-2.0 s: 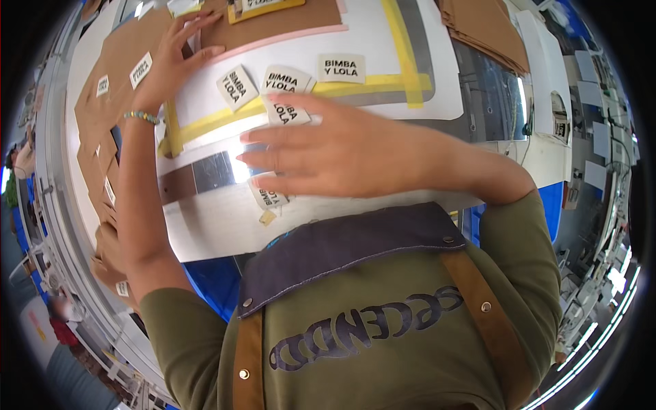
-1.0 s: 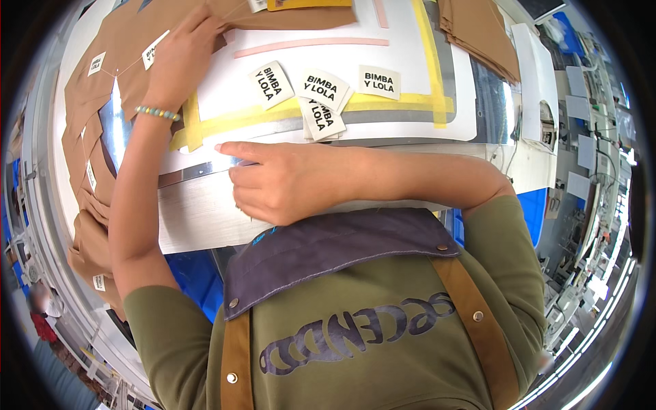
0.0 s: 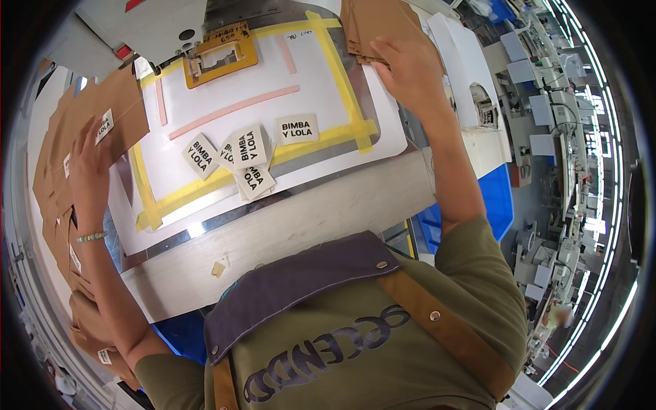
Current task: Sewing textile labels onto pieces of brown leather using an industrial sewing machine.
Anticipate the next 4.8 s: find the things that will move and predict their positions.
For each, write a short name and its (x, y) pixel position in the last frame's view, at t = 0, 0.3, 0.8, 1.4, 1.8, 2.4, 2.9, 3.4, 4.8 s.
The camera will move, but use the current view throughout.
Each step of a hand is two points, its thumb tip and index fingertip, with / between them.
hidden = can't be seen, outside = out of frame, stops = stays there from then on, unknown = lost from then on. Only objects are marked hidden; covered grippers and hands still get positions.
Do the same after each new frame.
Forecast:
brown leather piece: hidden (377, 23) (374, 9) (269, 53) (224, 86) (221, 84) (219, 85) (218, 86) (220, 90)
left hand: (103, 141)/(98, 118) (114, 133)/(104, 111) (120, 143)/(113, 122) (231, 116)/(237, 77) (173, 133)/(180, 108) (180, 154)/(172, 114) (182, 153)/(174, 112) (183, 159)/(178, 121) (178, 155)/(175, 123)
right hand: (376, 62)/(374, 47) (372, 52)/(376, 47) (385, 26)/(385, 23) (250, 118)/(233, 118) (294, 109)/(286, 78) (293, 95)/(287, 55) (300, 118)/(286, 79) (296, 122)/(281, 79) (300, 123)/(288, 99)

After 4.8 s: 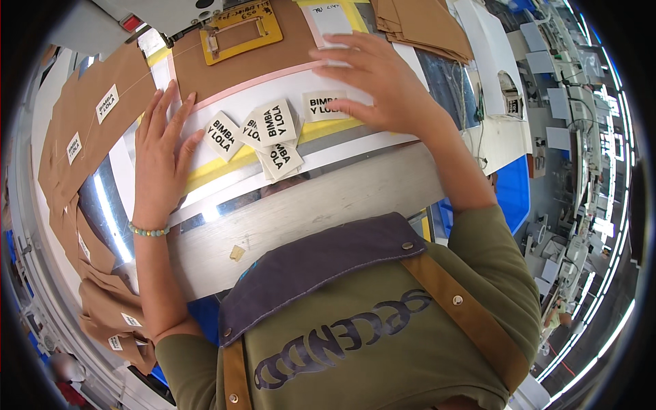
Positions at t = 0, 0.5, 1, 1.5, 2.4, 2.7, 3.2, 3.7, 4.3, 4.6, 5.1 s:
brown leather piece: (244, 61) (235, 62) (239, 57) (241, 54) (240, 60) (236, 62) (237, 54) (234, 45) (241, 43) (235, 42) (223, 56)
white BIMBA Y LOLA label: (325, 106) (282, 34) (232, 38) (237, 36) (236, 37) (229, 39) (232, 35) (226, 26) (233, 27) (224, 31) (213, 45)
left hand: (195, 131)/(192, 96) (185, 130)/(185, 97) (225, 97)/(223, 55) (238, 90)/(230, 47) (304, 228)/(348, 142) outside unknown
right hand: (331, 99)/(319, 73) (314, 51)/(322, 55) (251, 49)/(253, 41) (267, 67)/(257, 40) (250, 62)/(240, 48) (247, 59)/(236, 45) (257, 60)/(243, 45) (249, 46)/(238, 28) (341, 6)/outside (347, 3)/outside (348, 8)/outside

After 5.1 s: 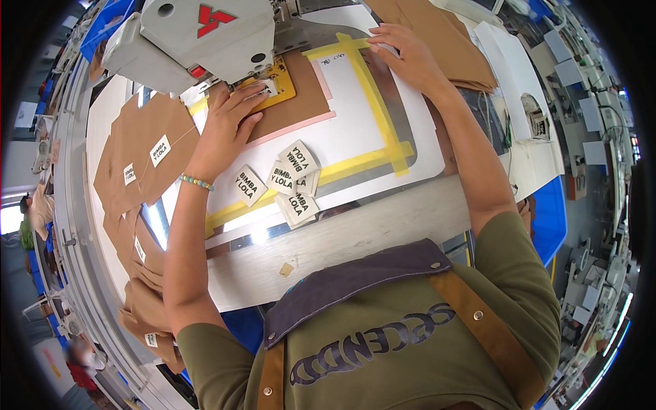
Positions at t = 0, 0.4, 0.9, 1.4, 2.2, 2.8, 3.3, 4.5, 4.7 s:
brown leather piece with label: (161, 150) (161, 150) (161, 150) (161, 150) (161, 150) (134, 160) (134, 174) stops
brown leather piece: (273, 100) (272, 99) (267, 90) (257, 94) (294, 92) (186, 120) stops
white BIMBA Y LOLA label: (262, 90) (262, 89) (257, 78) (255, 80) (285, 80) (183, 122) stops
small bunch of white labels: (297, 206) (297, 206) (297, 206) (297, 206) (313, 221) (319, 142) (314, 145) (315, 162) (315, 162)
left hand: (256, 115)/(262, 96) (257, 116)/(266, 95) (257, 106)/(261, 82) (225, 133)/(211, 101) (238, 123)/(247, 107) (153, 169)/(154, 157) (252, 161)/(258, 129) (325, 195)/(325, 137) (333, 199)/(344, 142)
right hand: (377, 50)/(371, 40) (378, 46)/(373, 38) (377, 48)/(371, 41) (316, 157)/(287, 137) (332, 224)/(310, 219) (404, 103)/(403, 83) (343, 148)/(332, 129) (395, 92)/(380, 76) (435, 68)/(430, 56)

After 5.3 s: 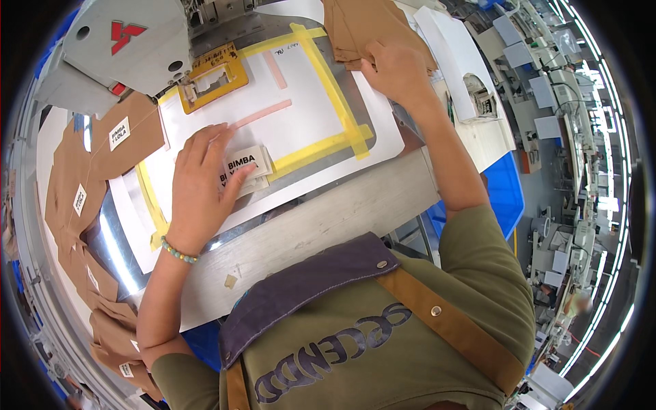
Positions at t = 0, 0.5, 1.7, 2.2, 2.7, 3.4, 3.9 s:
brown leather piece: (374, 31) (337, 25) (235, 101) (233, 102) (220, 106) (215, 105) (216, 102)
stack of brown leather pieces: (374, 36) (374, 36) outside (347, 24) (349, 33) stops
left hand: (249, 169)/(231, 133) (203, 159)/(196, 130) (182, 154)/(185, 145) (176, 156)/(178, 145) (187, 177)/(191, 145) (186, 176)/(181, 143) (177, 170)/(171, 138)
right hand: (366, 62)/(371, 54) (314, 65)/(308, 58) (389, 22)/(383, 2) (359, 62)/(335, 41) (290, 148)/(273, 106) (286, 126)/(273, 82) (287, 123)/(278, 84)

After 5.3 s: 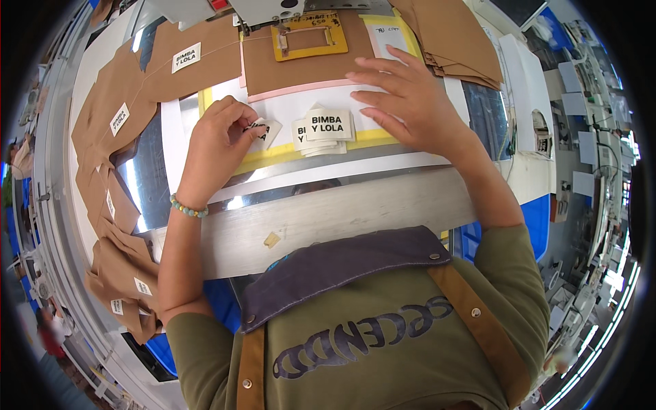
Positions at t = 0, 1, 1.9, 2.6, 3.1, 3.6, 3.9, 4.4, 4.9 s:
brown leather piece: (305, 59) (305, 59) (309, 53) (305, 55) (301, 57) (298, 47) (300, 45) (302, 43) (292, 55)
white BIMBA Y LOLA label: (260, 130) (289, 83) (305, 37) (303, 40) (304, 41) (301, 28) (301, 28) (301, 28) (285, 39)
left hand: (260, 133)/(253, 119) (282, 87)/(290, 77) (292, 85)/(292, 46) (283, 93)/(288, 64) (250, 86)/(251, 67) (238, 90)/(231, 93) (247, 87)/(248, 73) (269, 82)/(272, 46) (281, 71)/(285, 48)
right hand: (365, 113)/(360, 96) (314, 98)/(311, 95) (331, 74)/(325, 48) (308, 67)/(299, 50) (308, 68)/(297, 51) (302, 56)/(295, 38) (341, 53)/(334, 35) (427, 17)/(419, 11) (434, 18)/(427, 14)

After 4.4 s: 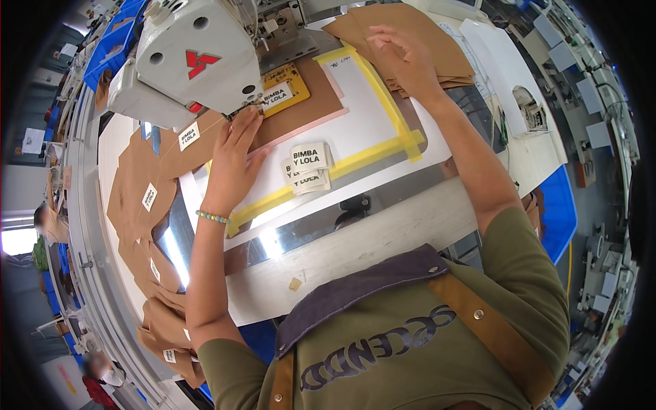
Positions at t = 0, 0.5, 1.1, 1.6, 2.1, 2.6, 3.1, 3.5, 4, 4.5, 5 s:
brown leather piece: (189, 136) (189, 136) (189, 136) (189, 136) (189, 136) (189, 136) (189, 136) (189, 136) (143, 167) (157, 208) (137, 237)
brown leather piece: (282, 108) (277, 120) (277, 118) (271, 112) (269, 117) (289, 117) (285, 113) (287, 113) (212, 143) (219, 138) (195, 169)
brown leather piece: hidden hidden hidden hidden hidden hidden hidden (406, 46) (385, 55) (363, 75) (339, 79)
stack of brown leather pieces: (405, 46) (405, 46) (405, 46) (405, 46) (405, 46) (417, 41) (411, 44) (410, 50) stops
white BIMBA Y LOLA label: (189, 136) (189, 136) (189, 136) (189, 136) (189, 136) (189, 136) (189, 136) (189, 136) (161, 167) (155, 210) hidden
white BIMBA Y LOLA label: (275, 96) (267, 108) (267, 107) (259, 100) (277, 103) (277, 103) (277, 103) (277, 104) (209, 143) (217, 138) (193, 172)
left hand: (265, 148)/(259, 117) (273, 136)/(270, 115) (274, 134)/(272, 113) (262, 129)/(261, 106) (235, 154)/(229, 124) (253, 140)/(248, 127) (249, 142)/(243, 131) (252, 138)/(246, 136) (185, 183)/(180, 184) (167, 193)/(152, 207) (151, 192)/(135, 189)
right hand: (377, 45)/(370, 40) (385, 41)/(380, 39) (387, 40)/(382, 37) (384, 47)/(378, 44) (412, 22)/(401, 21) (414, 80)/(409, 66) (434, 77)/(427, 65) (450, 39)/(444, 28) (379, 96)/(365, 93) (362, 118)/(346, 116) (327, 125)/(311, 126)

